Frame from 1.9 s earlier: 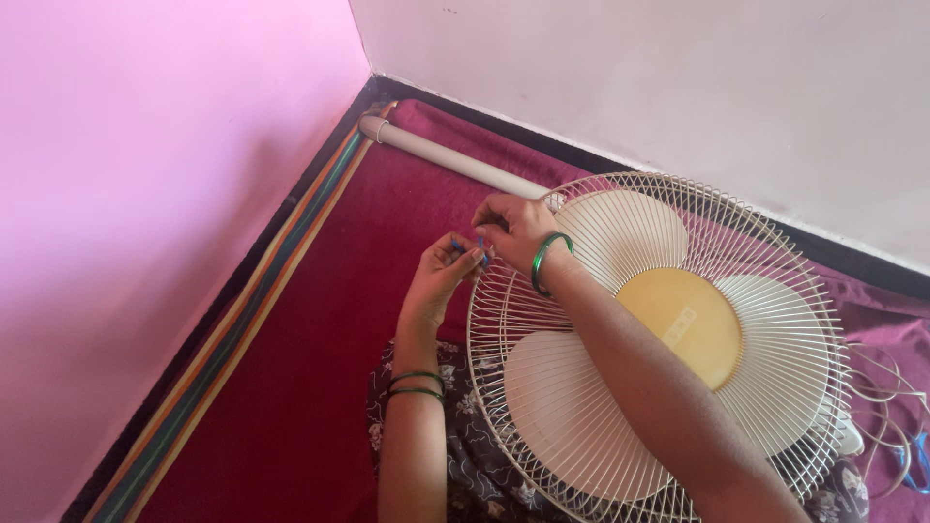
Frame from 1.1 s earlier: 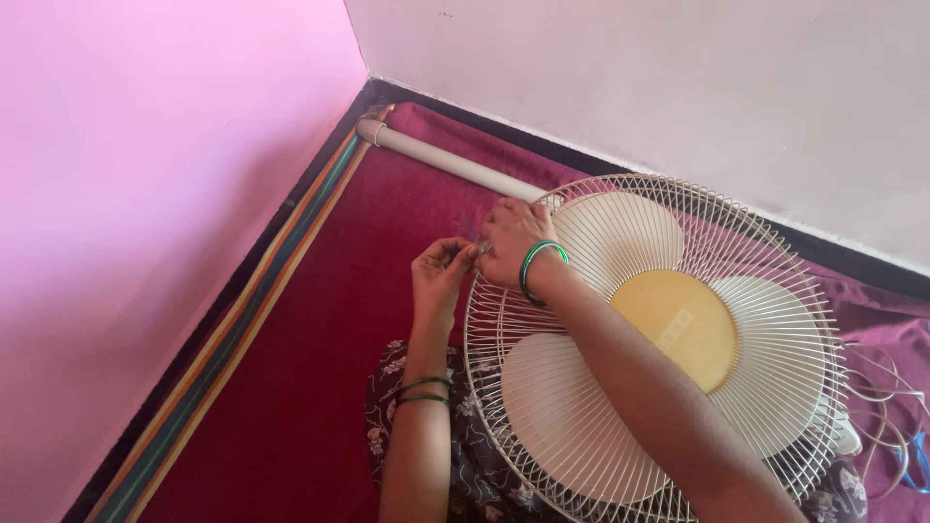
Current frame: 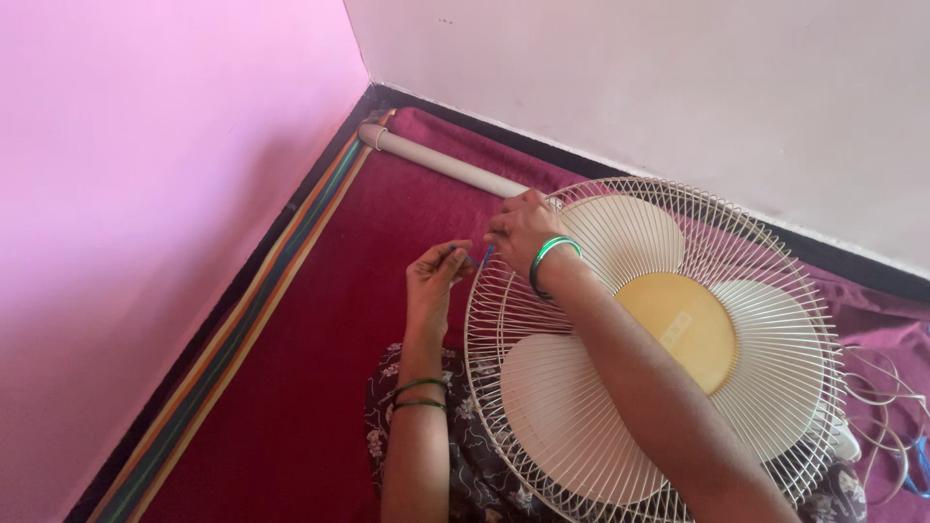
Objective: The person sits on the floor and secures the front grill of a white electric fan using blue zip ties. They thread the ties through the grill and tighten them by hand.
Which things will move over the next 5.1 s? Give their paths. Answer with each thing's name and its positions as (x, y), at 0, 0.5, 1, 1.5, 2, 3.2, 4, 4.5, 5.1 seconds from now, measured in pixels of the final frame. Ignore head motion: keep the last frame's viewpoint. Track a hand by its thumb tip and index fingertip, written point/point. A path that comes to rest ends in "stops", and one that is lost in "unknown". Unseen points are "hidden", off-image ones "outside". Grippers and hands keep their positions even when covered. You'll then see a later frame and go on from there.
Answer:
left hand: (463, 250)/(467, 245) (454, 242)/(458, 239) (457, 241)/(457, 236) (469, 245)/(464, 241) (452, 238)/(441, 234) (483, 249)/(482, 246) (479, 243)/(478, 235) (462, 246)/(468, 230) (450, 262)/(454, 263)

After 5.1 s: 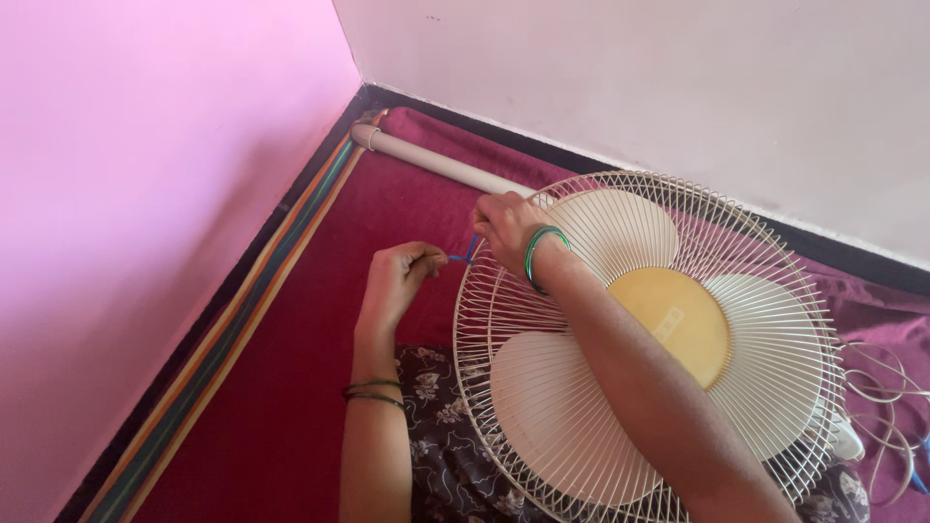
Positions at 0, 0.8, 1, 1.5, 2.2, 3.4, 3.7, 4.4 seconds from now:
left hand: (439, 258)/(443, 258) (433, 257)/(437, 269) (437, 244)/(443, 257) (462, 242)/(471, 246) (451, 232)/(458, 244) (443, 235)/(450, 257) (442, 244)/(443, 268) (460, 248)/(466, 255)
right hand: (480, 223)/(482, 221) (478, 224)/(481, 224) (470, 230)/(478, 231) (469, 236)/(472, 230) (469, 233)/(473, 229) (465, 235)/(470, 229) (467, 234)/(470, 228) (457, 247)/(467, 244)

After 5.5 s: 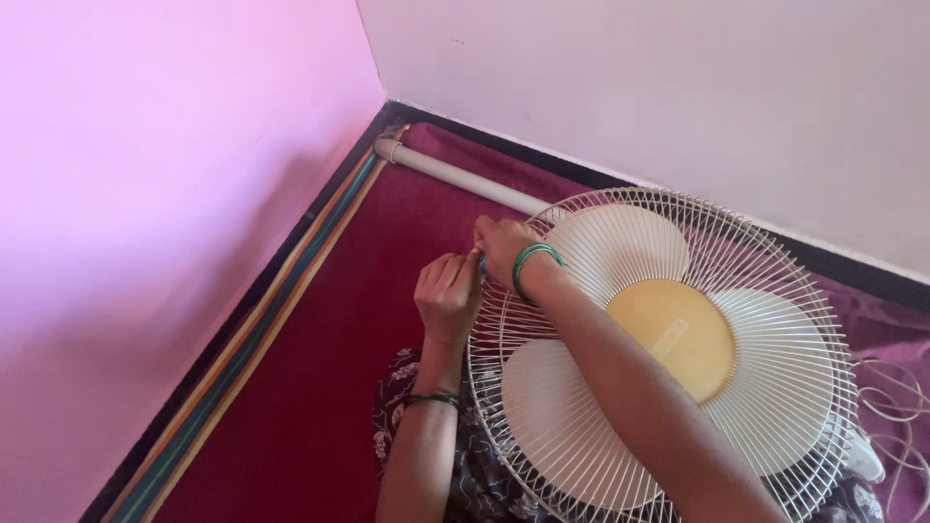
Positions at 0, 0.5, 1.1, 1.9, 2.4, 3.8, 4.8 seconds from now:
left hand: (478, 257)/(475, 250) (471, 275)/(473, 268) (464, 259)/(466, 265) (461, 258)/(463, 265) (463, 259)/(465, 266) stops
right hand: (477, 240)/(482, 237) (483, 251)/(484, 248) (480, 270)/(484, 257) (469, 275)/(481, 264) (478, 269)/(482, 259) stops

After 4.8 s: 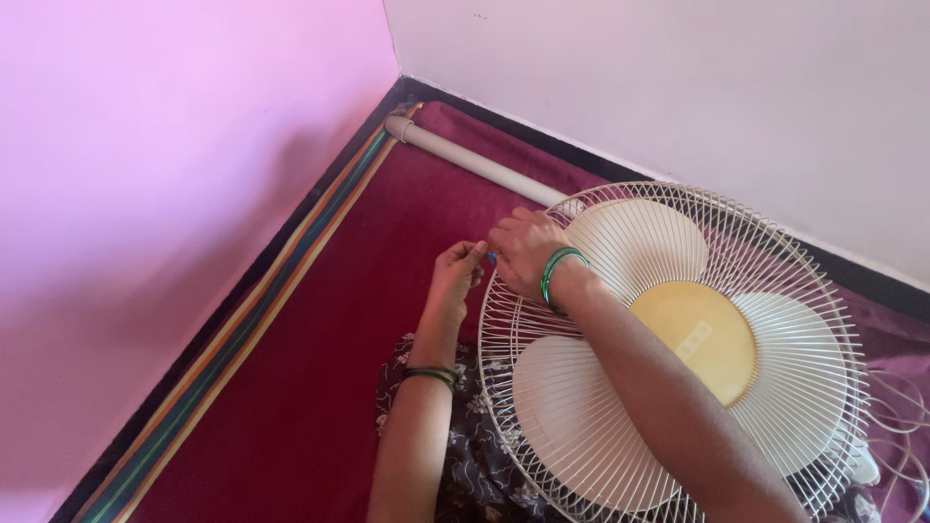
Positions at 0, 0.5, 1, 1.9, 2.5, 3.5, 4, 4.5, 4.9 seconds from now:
white electric fan with wire grill: (692, 343) (692, 343) (692, 343) (692, 343) (692, 343) (692, 343) (692, 343) (676, 350) (655, 336)
blue zip tie: (491, 259) (495, 261) (495, 262) (491, 261) (490, 262) (485, 262) (503, 276) stops
left hand: (484, 244)/(482, 256) (493, 258)/(493, 267) (463, 253)/(492, 267) (493, 262)/(497, 256) (490, 264)/(495, 256) (490, 261)/(496, 257) (502, 341)/(449, 313) (573, 389)/(477, 331) (560, 378)/(474, 323)
right hand: (500, 257)/(503, 252) (504, 257)/(504, 248) (500, 247)/(506, 242) (501, 257)/(487, 240) (501, 270)/(485, 257) (488, 263)/(485, 258) (513, 257)/(478, 214) (646, 222)/(645, 181) (839, 334)/(824, 309)

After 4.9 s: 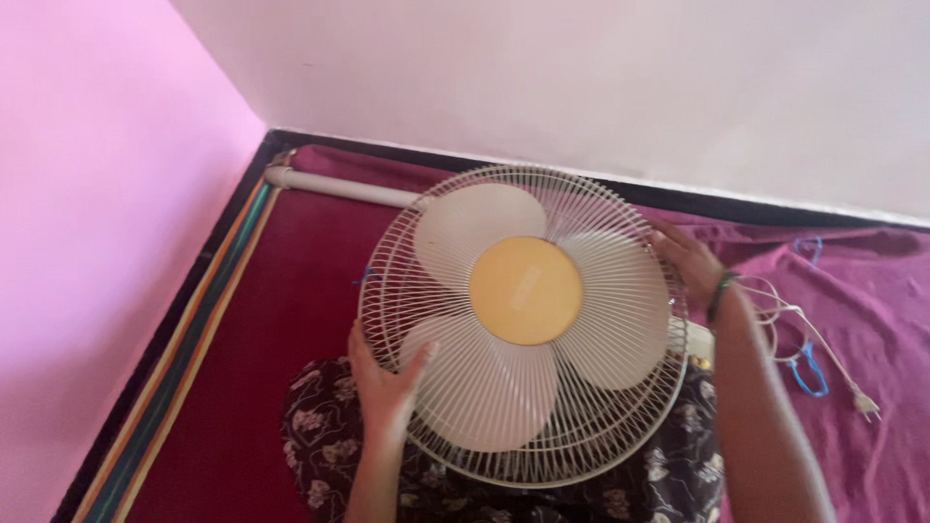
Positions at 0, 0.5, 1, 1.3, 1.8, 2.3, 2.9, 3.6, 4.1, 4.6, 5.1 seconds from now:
white electric fan with wire grill: (526, 291) (512, 291) (505, 284) (516, 278) (532, 274) (530, 276) (532, 284) stops
blue zip tie: (809, 370) (809, 370) (809, 370) (809, 370) (802, 351) (808, 344) (654, 238) (618, 236) (625, 244) (643, 245) (645, 257)
left hand: (432, 345)/(355, 322) (502, 324)/(432, 276) (656, 317)/(623, 243) (637, 304)/(609, 237) (637, 307)/(610, 240) (636, 307)/(612, 241) (614, 280)/(612, 249) (589, 241)/(593, 239) (605, 246)/(606, 251) (618, 253)/(623, 252) (620, 259)/(617, 267)
right hand: (659, 241)/(653, 226) (661, 242)/(651, 228) (654, 238)/(647, 221) (711, 264)/(708, 250) (782, 370)/(793, 358) (808, 356)/(814, 359) (684, 262)/(676, 247) (643, 263)/(637, 258) (631, 261)/(624, 230) (632, 249)/(624, 246) (655, 245)/(644, 242)

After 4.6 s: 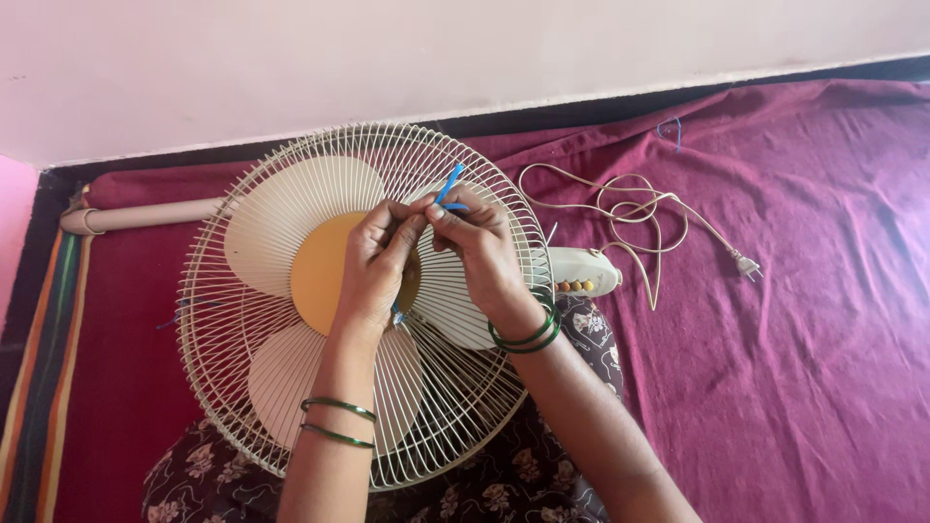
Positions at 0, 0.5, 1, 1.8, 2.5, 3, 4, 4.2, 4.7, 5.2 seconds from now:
blue zip tie: (433, 206) (428, 223) (413, 237) (402, 225) (395, 224) (390, 225) (393, 223) (391, 231) (395, 239) (397, 242)
left hand: (421, 219)/(428, 216) (423, 227)/(426, 235) (421, 234)/(428, 214) (408, 222)/(426, 206) (406, 219)/(423, 205) (405, 220)/(423, 208) (417, 233)/(422, 211) (400, 225)/(420, 209) (400, 235)/(421, 225) (419, 244)/(434, 249)
right hand: (435, 210)/(425, 210) (455, 198)/(441, 199) (445, 200)/(429, 203) (419, 208)/(403, 210) (420, 203)/(404, 205) (423, 203)/(407, 209) (418, 205)/(404, 202) (420, 200)/(406, 204) (423, 191)/(409, 197) (426, 188)/(410, 193)

